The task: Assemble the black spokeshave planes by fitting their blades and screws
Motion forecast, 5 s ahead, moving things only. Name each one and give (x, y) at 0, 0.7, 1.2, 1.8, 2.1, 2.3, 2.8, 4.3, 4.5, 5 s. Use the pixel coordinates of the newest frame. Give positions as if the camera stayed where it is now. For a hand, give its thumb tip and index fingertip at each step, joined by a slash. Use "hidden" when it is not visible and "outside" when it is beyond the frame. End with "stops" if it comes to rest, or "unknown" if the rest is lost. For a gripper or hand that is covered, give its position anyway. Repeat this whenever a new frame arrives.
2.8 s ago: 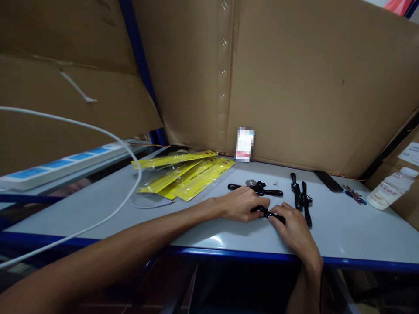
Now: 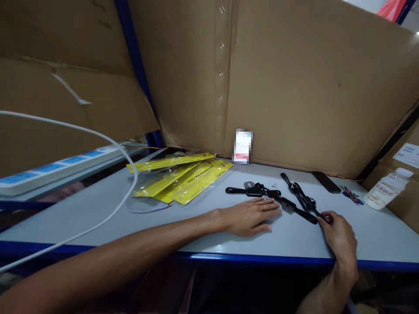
black spokeshave plane: (308, 203) (323, 198) (286, 210) (269, 222) (269, 224) (267, 222) (265, 222) (262, 214) stops
left hand: (271, 230)/(283, 213) (263, 210)/(270, 211) (242, 189)/(253, 193) (267, 211)/(267, 212) (271, 217)/(264, 215) (269, 213)/(261, 212) (266, 213)/(257, 215) (261, 201)/(260, 205) (261, 207)/(256, 210) (264, 207)/(258, 208)
right hand: (320, 216)/(321, 216) (332, 212)/(330, 220) (302, 220)/(299, 227) (288, 230)/(282, 222) (284, 230)/(284, 231) (277, 230)/(279, 233) (278, 227)/(280, 229) (269, 223)/(276, 226) stops

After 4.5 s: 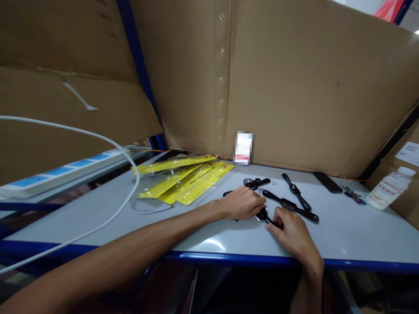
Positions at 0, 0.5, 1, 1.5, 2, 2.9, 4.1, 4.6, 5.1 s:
left hand: (262, 208)/(257, 211) (265, 208)/(259, 209) (262, 208)/(261, 211) (263, 213)/(264, 215) (262, 209)/(255, 210) (264, 212)/(258, 215) (264, 208)/(257, 209) (261, 212)/(259, 212) (263, 209)/(259, 208)

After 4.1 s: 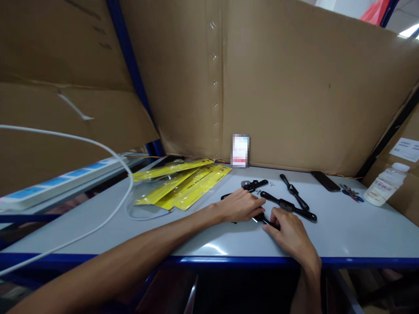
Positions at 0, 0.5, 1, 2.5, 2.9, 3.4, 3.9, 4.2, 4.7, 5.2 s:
black spokeshave plane: (286, 206) (286, 206) (286, 206) (287, 206) (290, 203) (298, 196) (300, 194) (298, 195) stops
black spokeshave plane: (259, 216) (260, 216) (259, 215) (264, 207) (264, 204) (262, 208) (262, 208) (262, 208) (262, 208) (270, 200)
silver spokeshave blade: hidden hidden hidden hidden hidden (263, 202) (263, 201) (256, 189) (263, 194) (264, 192)
left hand: (262, 209)/(255, 210) (259, 213)/(257, 214) (261, 210)/(257, 210) (264, 212)/(266, 202) (265, 209)/(264, 201) (259, 195)/(258, 190) (262, 201)/(264, 197) (255, 186)/(254, 189) (261, 199)/(262, 190) (263, 203)/(268, 195)
right hand: (267, 225)/(272, 226) (266, 226)/(273, 227) (267, 225)/(273, 227) (297, 216)/(296, 212) (301, 215)/(300, 214) (306, 207)/(304, 205) (306, 205)/(306, 204) (305, 206)/(304, 204) stops

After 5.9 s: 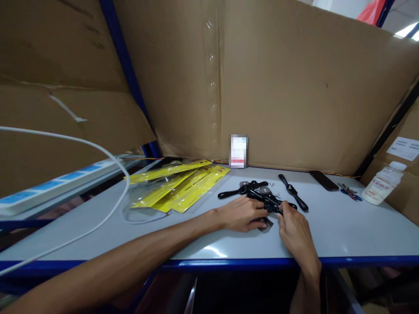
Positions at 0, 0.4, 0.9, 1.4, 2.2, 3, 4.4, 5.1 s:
black spokeshave plane: (270, 203) (319, 203) (313, 203) (313, 205) (313, 205) (318, 204) (290, 196) (290, 196)
black spokeshave plane: (267, 197) (267, 197) (267, 197) (267, 197) (270, 200) (272, 200) (268, 210) (267, 211)
black spokeshave plane: (291, 191) (291, 191) (291, 191) (291, 191) (310, 201) (324, 195) (316, 203) (316, 203)
left hand: (266, 225)/(264, 220) (260, 213)/(257, 214) (261, 204)/(263, 196) (264, 213)/(267, 200) (258, 208)/(251, 196) (254, 208)/(252, 204) (264, 211)/(258, 214) (263, 217)/(260, 220)
right hand: (283, 214)/(277, 212) (326, 215)/(325, 212) (326, 211)/(326, 201) (304, 214)/(298, 207) (323, 214)/(320, 212) (331, 211)/(331, 210) (274, 218)/(273, 212) (274, 218)/(272, 213)

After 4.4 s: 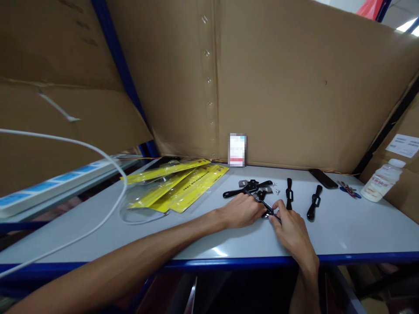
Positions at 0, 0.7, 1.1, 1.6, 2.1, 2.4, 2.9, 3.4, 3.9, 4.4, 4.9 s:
left hand: (263, 209)/(258, 213) (263, 215)/(259, 218) (263, 213)/(258, 211) (263, 213)/(261, 214) (262, 215)/(259, 217) (264, 213)/(259, 212) (262, 213)/(261, 216) (263, 212)/(257, 213) (259, 215)/(261, 213) (260, 213)/(267, 212) (263, 211)/(256, 213)

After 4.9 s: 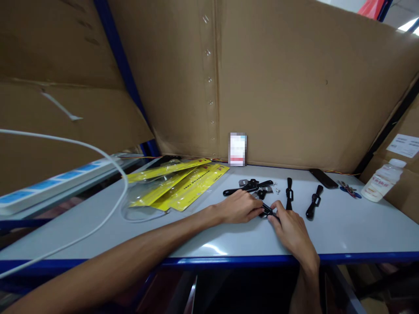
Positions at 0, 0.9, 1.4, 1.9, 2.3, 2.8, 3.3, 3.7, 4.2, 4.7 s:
black spokeshave plane: (267, 208) (268, 209) (268, 209) (268, 208) (270, 197) (279, 193) (304, 198) (296, 198) stops
black blade cap plate: hidden hidden hidden hidden hidden hidden (239, 213) (239, 213) (239, 213) (247, 206)
black blade cap plate: hidden hidden hidden (262, 215) (253, 223) (253, 223) (253, 223) (253, 223) (250, 224) (273, 219)
left hand: (263, 211)/(256, 212) (259, 212)/(262, 211) (261, 210)/(258, 209) (261, 207)/(257, 209) (259, 206)/(257, 205) (261, 214)/(262, 211) (241, 178)/(241, 179) (246, 185)/(245, 185) (247, 184)/(249, 179) (257, 217)/(261, 187)
right hand: (272, 216)/(271, 211) (271, 216)/(271, 210) (272, 216)/(271, 210) (272, 216)/(269, 209) (282, 206)/(274, 197) (291, 203)/(286, 194) (311, 209)/(308, 199) (305, 206)/(305, 194) (258, 228)/(243, 215) (301, 209)/(304, 199)

